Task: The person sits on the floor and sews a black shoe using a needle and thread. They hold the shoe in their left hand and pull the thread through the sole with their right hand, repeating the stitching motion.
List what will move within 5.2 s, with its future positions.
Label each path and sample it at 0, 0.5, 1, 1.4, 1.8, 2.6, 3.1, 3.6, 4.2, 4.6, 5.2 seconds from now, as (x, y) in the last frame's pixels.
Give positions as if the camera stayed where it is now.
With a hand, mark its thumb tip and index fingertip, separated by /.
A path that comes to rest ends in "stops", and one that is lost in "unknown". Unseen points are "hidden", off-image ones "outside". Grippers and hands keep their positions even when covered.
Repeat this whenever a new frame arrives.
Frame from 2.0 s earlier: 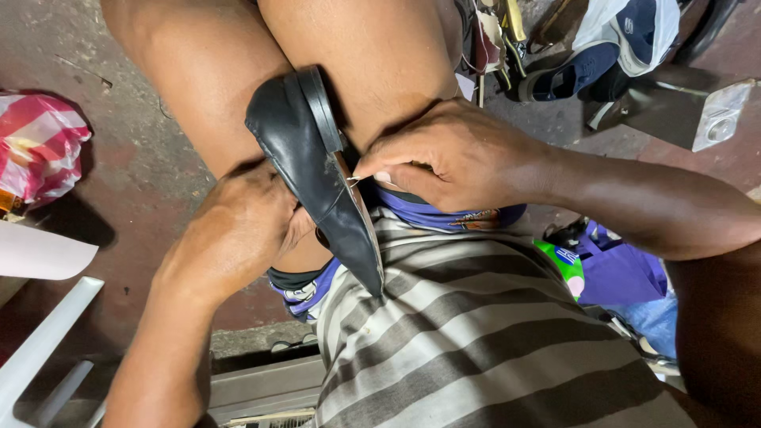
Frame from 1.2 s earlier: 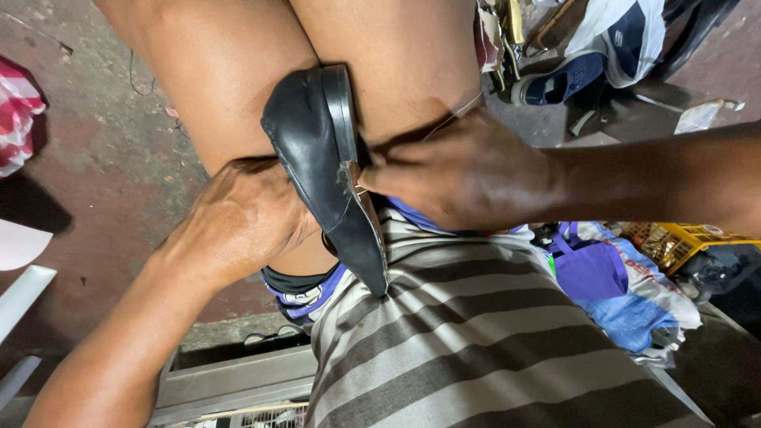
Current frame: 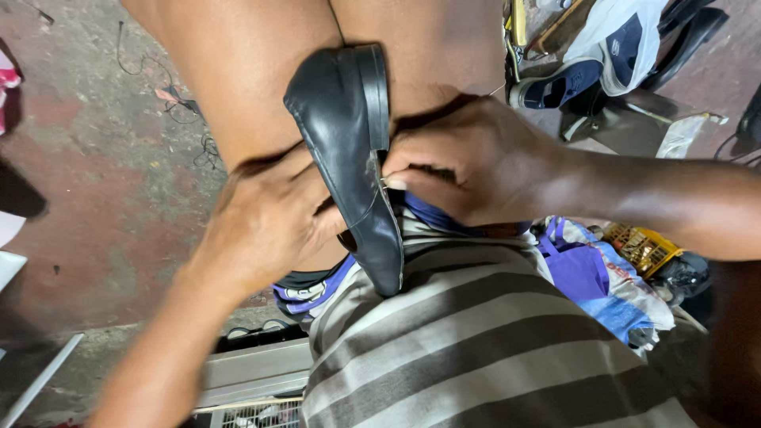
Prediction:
black leather shoe: (352, 169) (361, 164) (371, 175) (367, 169) (374, 166) (347, 172) (354, 170) (352, 168) (352, 162) (366, 164) (374, 161)
stitching awl with yellowish handle: (389, 182) (447, 151) (463, 154) (468, 150) (476, 152) (390, 182) (393, 175) (433, 154) (412, 176) (482, 145) (450, 173)
white sewing thread: (385, 183) (306, 181) (349, 235) (411, 174) (335, 210) (385, 181) (388, 175) (399, 171) (397, 168) (406, 172) (417, 179)
left hand: (359, 212)/(346, 174) (170, 216)/(167, 214) (336, 201)/(327, 203) (366, 212)/(365, 184) (233, 212)/(261, 222) (350, 193)/(356, 188) (350, 205)/(359, 193) (369, 201)/(351, 192) (361, 190)/(348, 185) (398, 201)/(367, 180) (402, 182)/(396, 179)
right hand: (396, 174)/(396, 177) (422, 165)/(403, 160) (429, 168)/(411, 168) (433, 166)/(419, 169) (441, 164)/(420, 159) (414, 194)/(386, 172) (407, 194)/(412, 157) (415, 178)/(456, 138) (413, 170)/(421, 164) (441, 165)/(442, 155) (425, 187)/(408, 143)

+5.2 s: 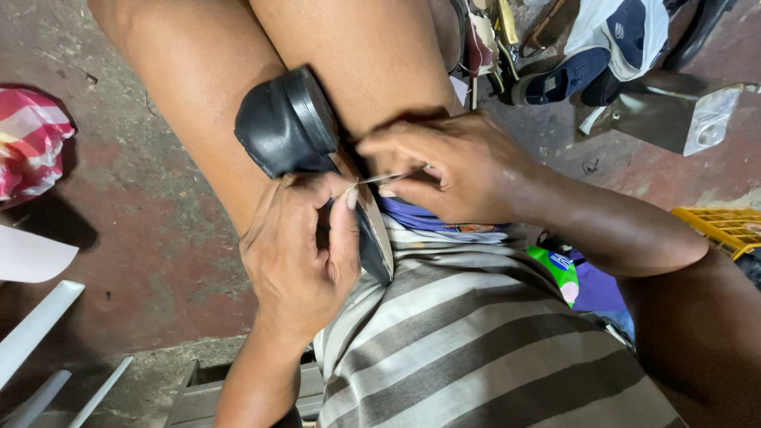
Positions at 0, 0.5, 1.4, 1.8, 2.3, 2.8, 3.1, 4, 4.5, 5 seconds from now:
black leather shoe: (316, 166) (317, 167) (318, 168) (316, 161) (321, 166) (332, 172) (337, 182) (332, 189) stops
stitching awl with yellowish handle: (410, 174) (471, 186) hidden hidden hidden (392, 171) (390, 179) (388, 172) (380, 179) (379, 173)
white sewing thread: (371, 181) (368, 194) (362, 143) (369, 156) (373, 177) (370, 168) (374, 173) (367, 167) (362, 169) (359, 171)
left hand: (348, 184)/(338, 181) (361, 205)/(366, 153) (378, 226)/(338, 128) (382, 222)/(321, 141) (361, 222)/(325, 196) (324, 196)/(305, 157) (327, 196)/(313, 209) (320, 213)/(309, 178) (316, 210)/(328, 187) (294, 202)/(290, 224)
right hand: (387, 189)/(367, 149) (427, 222)/(425, 214) (485, 88)/(479, 35) (414, 184)/(404, 141) (400, 195)/(373, 152) (346, 208)/(348, 94) (343, 206)/(346, 101) (340, 204)/(341, 102) (338, 214)/(332, 100) (334, 210)/(334, 108)

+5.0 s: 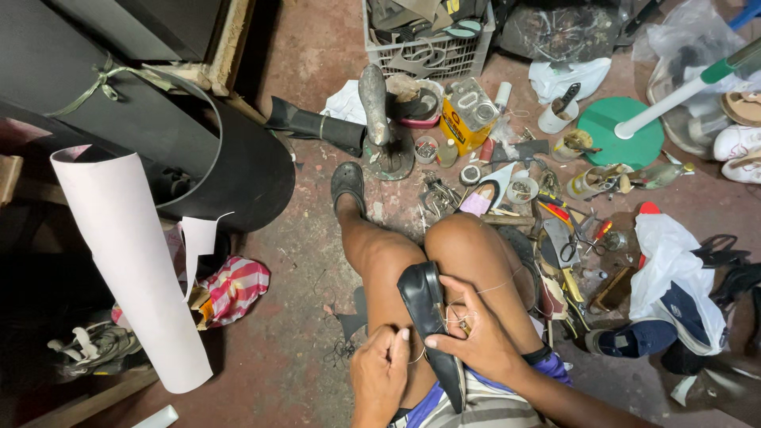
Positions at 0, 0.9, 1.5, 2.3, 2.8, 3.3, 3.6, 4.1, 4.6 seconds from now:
black leather shoe: (430, 331) (432, 330) (438, 328) (428, 315) (423, 313) (418, 314) (422, 314) (409, 320) (398, 338)
stitching awl with yellowish handle: (463, 323) (463, 324) (466, 322) (466, 312) (494, 271) (456, 281) (466, 277) (504, 278) (408, 342)
white sewing thread: (449, 320) (408, 339) (455, 315) (447, 311) (458, 297) (439, 313) (444, 311) (452, 291) (401, 347)
left hand: (405, 331)/(395, 349) (389, 344)/(379, 370) (428, 337)/(413, 309) (417, 322)/(417, 327) (415, 328)/(407, 324) (417, 332)/(402, 341) (415, 327)/(395, 342) (393, 323)/(395, 320) (373, 350)/(381, 321)
right hand: (430, 342)/(440, 280) (428, 340)/(441, 278) (436, 338)/(443, 277) (445, 331)/(446, 279) (482, 268)/(474, 278) (443, 291)/(450, 303) (447, 285)/(455, 297) (502, 258)/(489, 253) (436, 352)/(415, 336)

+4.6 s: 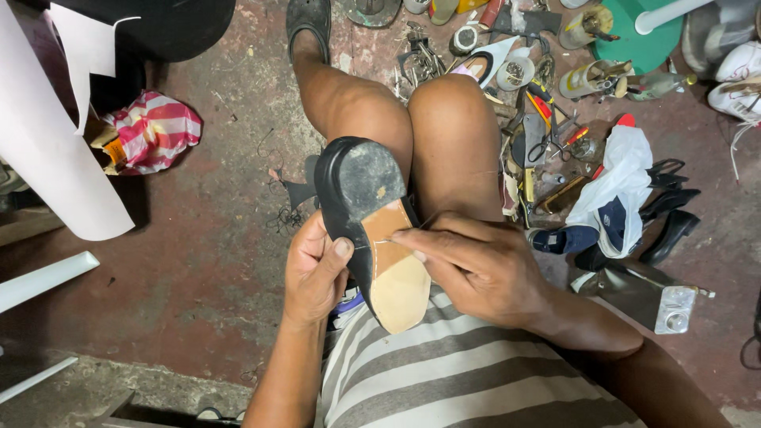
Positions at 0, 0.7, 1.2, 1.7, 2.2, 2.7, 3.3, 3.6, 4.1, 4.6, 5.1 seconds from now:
black leather shoe: (376, 232) (372, 227) (389, 222) (392, 222) (398, 222) (400, 228) (399, 222) (403, 219) (415, 218) (419, 224) (416, 227)
stitching awl with yellowish handle: (392, 239) (392, 227) (414, 209) (417, 209) hidden hidden hidden (423, 211) (464, 204) (473, 205) (441, 217)
white sewing thread: (383, 243) (441, 195) (412, 211) (415, 208) (416, 207) (413, 206) (410, 205) (420, 212) (358, 229) (390, 228) (338, 227)
left hand: (345, 242)/(357, 209) (356, 244)/(361, 229) (380, 234)/(386, 212) (384, 232)/(385, 215) (388, 229)/(380, 218) (387, 229)/(381, 221) (387, 226)/(386, 217) (389, 219)/(389, 211) (273, 224)/(279, 225) (402, 228)/(386, 205) (388, 221)/(396, 208)
right hand: (423, 253)/(403, 233) (420, 247)/(401, 224) (441, 215)/(418, 206) (436, 215)/(419, 207) (436, 218)/(424, 202) (441, 218)/(419, 205) (418, 211)/(416, 199) (435, 217)/(424, 209) (453, 210)/(437, 203) (457, 215)/(446, 210) (447, 220)/(442, 212)

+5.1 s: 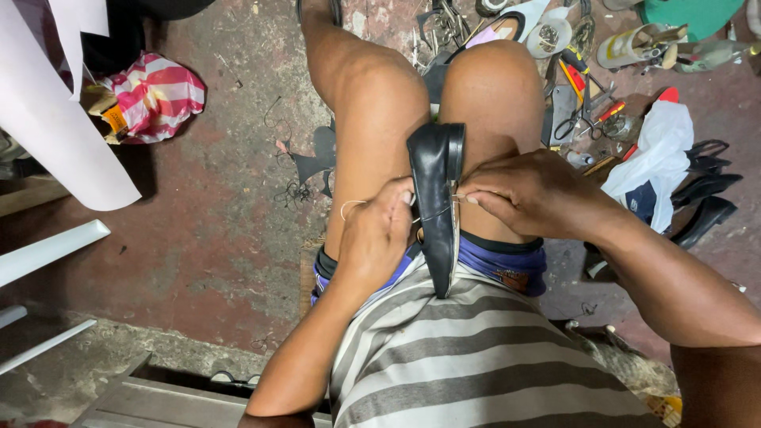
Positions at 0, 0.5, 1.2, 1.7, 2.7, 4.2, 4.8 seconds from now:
black leather shoe: (436, 207) (437, 208) (433, 201) (438, 196) (437, 188) (428, 200) (431, 193)
stitching awl with yellowish handle: (464, 197) (461, 198) (473, 182) (509, 170) (499, 204) (475, 210) (482, 206)
white sewing thread: (352, 204) (453, 201) (459, 187) (476, 183) (477, 176) (441, 211) (474, 173)
left hand: (405, 200)/(415, 185) (425, 203)/(437, 199) (422, 201)/(427, 209) (446, 212)/(407, 173) (469, 205)/(468, 184) (452, 229)/(460, 135) (448, 221)/(455, 143)
right hand: (470, 201)/(466, 192) (472, 208)/(460, 195) (464, 202)/(496, 178) (510, 173)/(539, 169) (483, 216)/(485, 210) (445, 209)/(454, 202) (642, 133)/(641, 112)

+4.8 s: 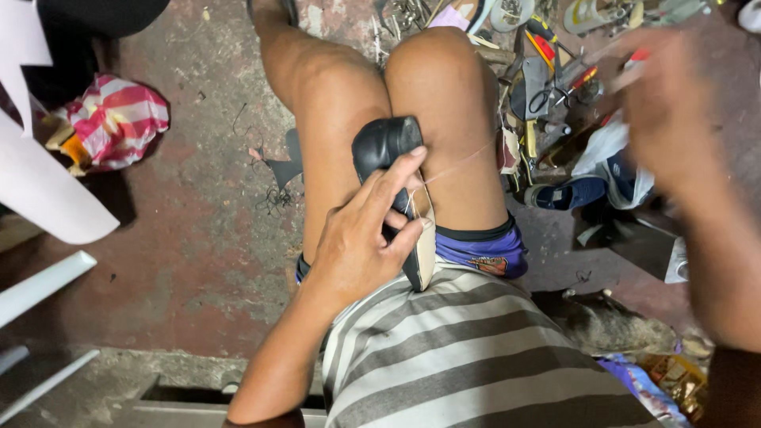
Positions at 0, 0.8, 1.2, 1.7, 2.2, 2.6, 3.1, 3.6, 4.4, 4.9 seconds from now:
black leather shoe: (398, 200) (403, 192) (401, 192) (398, 189) (388, 187) (398, 184) (395, 183) (395, 184) (394, 190) (356, 225)
stitching awl with yellowish handle: (454, 206) (463, 201) (457, 202) (451, 201) (440, 195) (463, 206) (471, 189) (481, 167) (465, 170) (458, 196)
white sewing thread: (446, 170) (443, 188) (441, 187) (437, 184) (341, 208) (436, 186) (435, 187) (428, 177) (418, 178) (387, 201)
left hand: (420, 226)/(416, 148) (391, 219)/(373, 180) (381, 203)/(375, 187) (385, 203)/(376, 208) (290, 203)/(278, 216) (390, 213)/(381, 200) (372, 193)/(358, 212) (388, 192)/(386, 180) (389, 189)/(382, 197) (312, 215)/(325, 188)
right hand: (612, 112)/(609, 91) (423, 225)/(437, 143) (410, 221)/(431, 138) (404, 224)/(424, 139) (392, 219)/(414, 138) (431, 230)/(455, 131) (436, 210)/(442, 184) (468, 130)/(469, 152) (467, 142)/(447, 150) (459, 201)/(440, 180)

